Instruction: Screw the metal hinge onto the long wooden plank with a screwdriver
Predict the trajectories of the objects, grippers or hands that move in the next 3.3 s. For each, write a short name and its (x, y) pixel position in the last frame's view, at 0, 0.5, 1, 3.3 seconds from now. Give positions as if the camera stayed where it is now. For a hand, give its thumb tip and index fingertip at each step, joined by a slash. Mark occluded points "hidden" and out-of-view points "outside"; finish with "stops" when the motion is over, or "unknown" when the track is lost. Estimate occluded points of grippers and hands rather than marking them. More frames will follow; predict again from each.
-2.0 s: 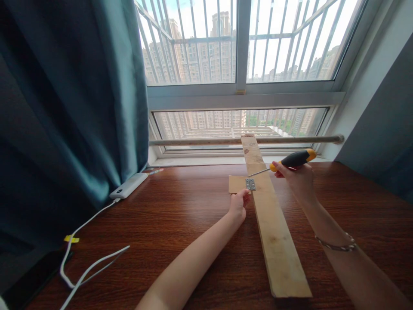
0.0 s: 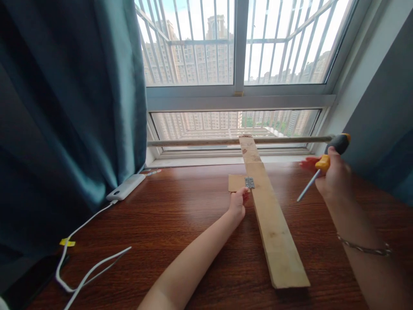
black and yellow screwdriver: (325, 162) (312, 198) (313, 201) (330, 223)
right hand: (324, 150)/(317, 157) (310, 198)/(307, 196) (312, 200)/(312, 199) (257, 196)/(251, 179)

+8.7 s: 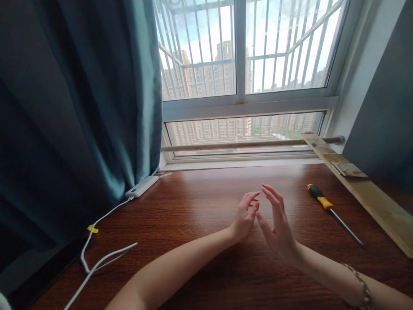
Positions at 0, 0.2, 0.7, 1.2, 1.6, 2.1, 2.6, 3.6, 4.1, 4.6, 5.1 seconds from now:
left hand: (259, 205)/(262, 196) (250, 216)/(248, 198) (271, 254)/(274, 238) (271, 251)/(276, 247) stops

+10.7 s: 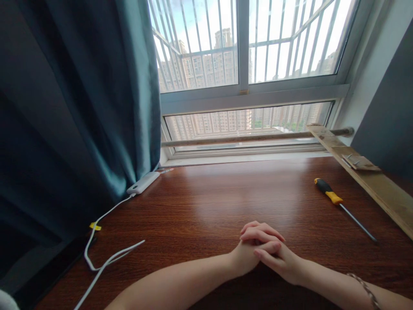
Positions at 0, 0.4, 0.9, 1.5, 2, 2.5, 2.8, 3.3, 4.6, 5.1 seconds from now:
long wooden plank with hinged flap: (367, 177) (367, 177) (367, 177) (367, 177) (367, 177) (367, 177) (367, 177) (367, 177) (372, 179) (389, 181)
left hand: (280, 246)/(285, 244) (279, 246)/(285, 244) (280, 247)/(285, 243) (280, 247)/(285, 243) (280, 248)/(285, 243) (280, 247)/(285, 243) (280, 247)/(285, 243) (279, 247)/(284, 243) (382, 211)/(366, 204) (407, 220)/(385, 210)
right hand: (254, 252)/(242, 242) (254, 252)/(243, 242) (254, 252)/(242, 242) (254, 251)/(241, 241) (254, 252)/(242, 243) (254, 251)/(242, 242) (254, 252)/(241, 242) (253, 252)/(241, 241) (403, 200)/outside unknown

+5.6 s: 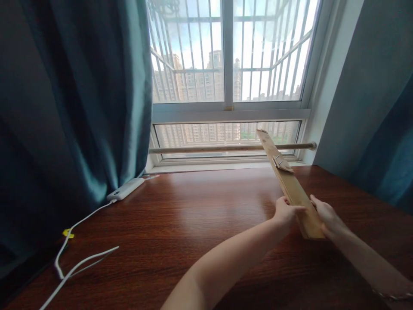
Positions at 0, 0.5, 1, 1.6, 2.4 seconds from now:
long wooden plank with hinged flap: (288, 181) (237, 189) (227, 193) (230, 196) (231, 195)
left hand: (311, 208)/(301, 202) (246, 228)/(245, 213) (235, 233)/(237, 217) (237, 234)/(238, 219) (233, 218)/(233, 212)

